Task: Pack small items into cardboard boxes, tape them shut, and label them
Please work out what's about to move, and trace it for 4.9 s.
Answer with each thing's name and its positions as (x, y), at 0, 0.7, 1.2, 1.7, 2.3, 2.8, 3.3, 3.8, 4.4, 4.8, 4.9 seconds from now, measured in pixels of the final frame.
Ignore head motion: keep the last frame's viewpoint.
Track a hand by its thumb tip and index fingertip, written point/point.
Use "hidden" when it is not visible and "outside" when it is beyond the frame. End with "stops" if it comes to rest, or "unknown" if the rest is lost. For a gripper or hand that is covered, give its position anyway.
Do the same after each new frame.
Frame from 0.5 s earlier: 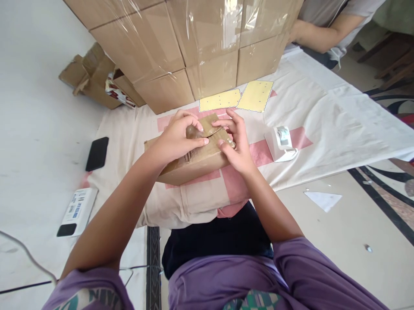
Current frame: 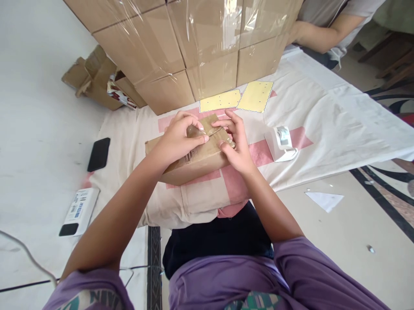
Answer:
left hand: (205, 138)/(202, 131) (204, 131)/(201, 132) (208, 142)/(204, 135) (206, 142)/(203, 137) (200, 130)/(200, 135) (205, 135)/(205, 136) (203, 137)/(206, 140) stops
right hand: (217, 141)/(224, 110) (216, 141)/(223, 109) (217, 140)/(224, 109) (217, 142)/(208, 145) (216, 148)/(204, 144) (217, 147)/(207, 128) (212, 147)/(204, 149) (210, 154)/(204, 151) (209, 155)/(204, 150) (203, 155)/(202, 154) (203, 154)/(203, 155)

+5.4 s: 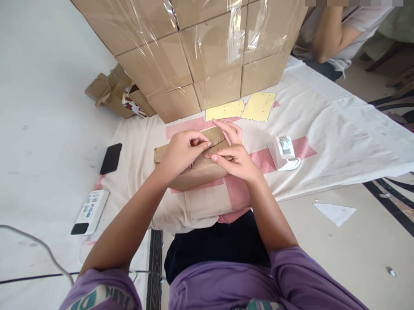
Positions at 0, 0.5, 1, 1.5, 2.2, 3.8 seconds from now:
small taped cardboard box: (197, 164) (197, 163) (198, 162) (198, 162) (197, 159) (309, 57)
left hand: (210, 143)/(210, 148) (212, 143)/(212, 149) (210, 143)/(209, 138) (211, 144)/(209, 137) (199, 137)/(199, 124) (179, 156)/(179, 160)
right hand: (209, 158)/(211, 164) (210, 156)/(210, 163) (210, 156)/(212, 164) (211, 156)/(208, 161) (213, 164)/(214, 126) (283, 86)/(307, 65)

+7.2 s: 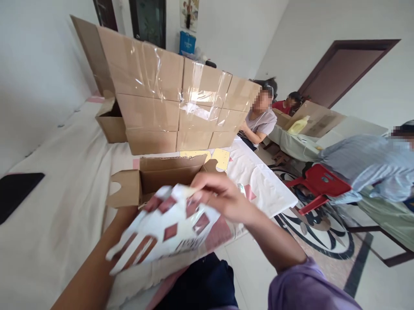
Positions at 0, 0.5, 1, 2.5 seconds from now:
cardboard box with torn flap: hidden (179, 190) (180, 186) (170, 186)
white and red house-shaped cutout: (167, 226) (172, 172) (172, 197) hidden
right hand: (192, 194)/(195, 202) (177, 164)/(181, 170) (239, 176)/(230, 164) (204, 189)/(207, 171)

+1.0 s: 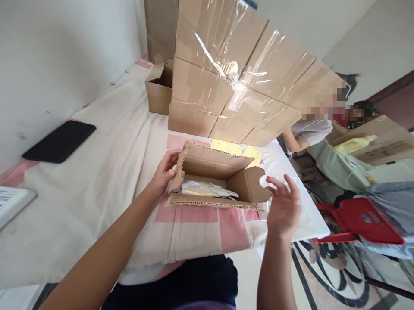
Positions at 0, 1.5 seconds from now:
cardboard box with torn flap: (217, 181) (207, 179)
left hand: (178, 169)/(184, 151) (185, 176)/(182, 180)
right hand: (295, 196)/(282, 176) (239, 191)/(247, 172)

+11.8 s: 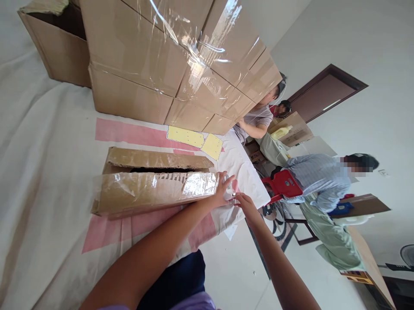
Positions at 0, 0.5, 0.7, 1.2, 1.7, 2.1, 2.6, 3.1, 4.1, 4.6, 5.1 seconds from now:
left hand: (230, 201)/(234, 177) (231, 201)/(233, 177) (230, 201)/(234, 177) (230, 200)/(233, 177) (230, 199)/(233, 177) (229, 199)/(233, 177) (229, 199)/(233, 177) (228, 198)/(233, 177) (229, 198)/(233, 176) (231, 197)/(235, 178) (236, 235)/(234, 234)
right hand: (234, 193)/(232, 197) (233, 194)/(231, 199) (233, 193)/(231, 199) (233, 194)/(231, 200) (233, 194)/(231, 199) (233, 194)/(232, 200) (232, 196)/(231, 200) (234, 197)/(235, 206) (230, 198)/(233, 206) (234, 203)/(233, 210) (235, 234)/(231, 234)

